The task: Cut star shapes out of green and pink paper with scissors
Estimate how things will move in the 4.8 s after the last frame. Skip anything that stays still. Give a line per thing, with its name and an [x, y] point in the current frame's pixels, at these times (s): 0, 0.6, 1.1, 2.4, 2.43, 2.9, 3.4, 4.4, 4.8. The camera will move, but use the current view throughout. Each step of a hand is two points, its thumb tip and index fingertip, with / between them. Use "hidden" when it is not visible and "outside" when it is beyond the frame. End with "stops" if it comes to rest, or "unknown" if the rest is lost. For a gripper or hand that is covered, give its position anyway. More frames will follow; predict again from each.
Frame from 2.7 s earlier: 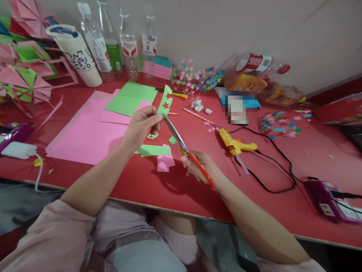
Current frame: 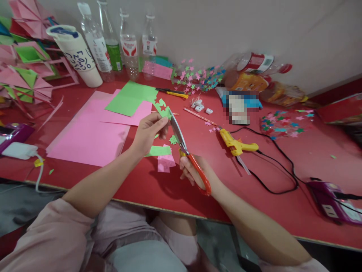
green paper strip with star cutouts: [162, 107] [168, 102] [173, 102] [176, 110] [176, 110] [177, 114] stops
left hand: [169, 117]/[166, 127] [159, 112]/[157, 119] [161, 114]/[159, 119] [161, 115]/[159, 120] [162, 115]/[159, 120] [160, 114]/[159, 120] [162, 116]/[160, 122] [161, 116]/[159, 121] [161, 117]/[160, 119]

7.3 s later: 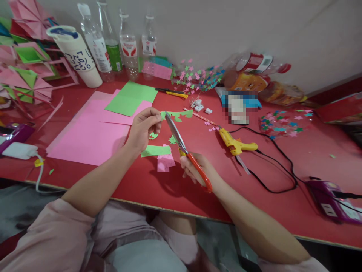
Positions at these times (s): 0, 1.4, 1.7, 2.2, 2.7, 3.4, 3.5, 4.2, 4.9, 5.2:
green paper strip with star cutouts: [178, 115] [164, 114] [164, 114] [165, 115] [164, 115] [163, 118] [163, 117] [179, 118] stops

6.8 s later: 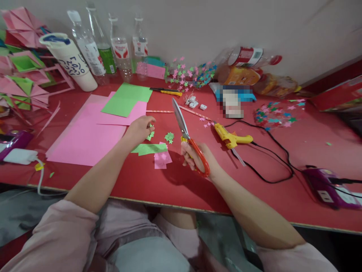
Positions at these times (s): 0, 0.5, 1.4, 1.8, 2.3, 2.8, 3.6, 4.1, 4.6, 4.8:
red-handled scissors: [188, 138] [188, 139] [188, 139] [192, 137] [186, 142] [182, 143] stops
green paper strip with drawn stars: [153, 149] [159, 147] [157, 151] [165, 150] [157, 121] [155, 116] stops
left hand: [154, 127]/[156, 123] [162, 150]/[160, 145] [163, 148]/[165, 146] [175, 147]/[173, 147] [162, 118]/[161, 121] [159, 116]/[158, 122] stops
right hand: [181, 140]/[185, 153] [179, 141]/[185, 153] [177, 141]/[184, 152] [178, 145]/[184, 149] [176, 147]/[184, 154] stops

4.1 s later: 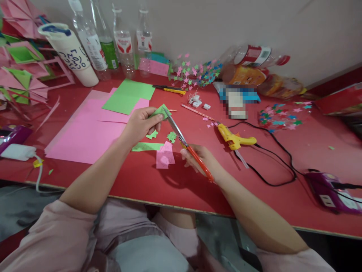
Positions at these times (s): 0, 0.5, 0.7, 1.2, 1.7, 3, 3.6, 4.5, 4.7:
red-handled scissors: [186, 144] [186, 144] [185, 144] [187, 143] [186, 144] [188, 143] [196, 136] [185, 145] [185, 145]
green paper strip with drawn stars: [160, 114] [160, 114] [159, 114] [165, 124] [169, 125] [158, 119] [168, 106] [143, 109] [144, 107]
left hand: [163, 116]/[160, 123] [163, 116]/[161, 123] [163, 116]/[159, 122] [165, 117]/[159, 121] [168, 118]/[159, 123] [163, 112]/[159, 113] [163, 118]/[167, 119] [159, 108]/[161, 118] [160, 110]/[162, 118]
right hand: [178, 148]/[186, 158] [178, 149]/[188, 158] [177, 148]/[188, 158] [180, 148]/[185, 157] [180, 147]/[183, 159] [180, 147]/[188, 158] [192, 141]/[191, 155] [176, 151]/[186, 159] [176, 151]/[185, 160]

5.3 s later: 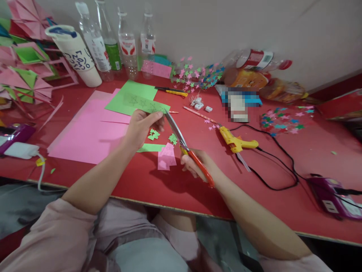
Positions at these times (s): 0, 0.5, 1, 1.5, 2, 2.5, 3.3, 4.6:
green paper strip with drawn stars: [147, 104] [147, 104] [148, 103] [150, 105] [149, 105] [149, 106] [151, 113] [154, 116]
left hand: [162, 113]/[162, 122] [162, 113]/[162, 123] [161, 113]/[159, 123] [162, 116]/[159, 127] [162, 116]/[160, 127] [162, 116]/[161, 125] [164, 113]/[164, 125] [167, 114]/[170, 124]

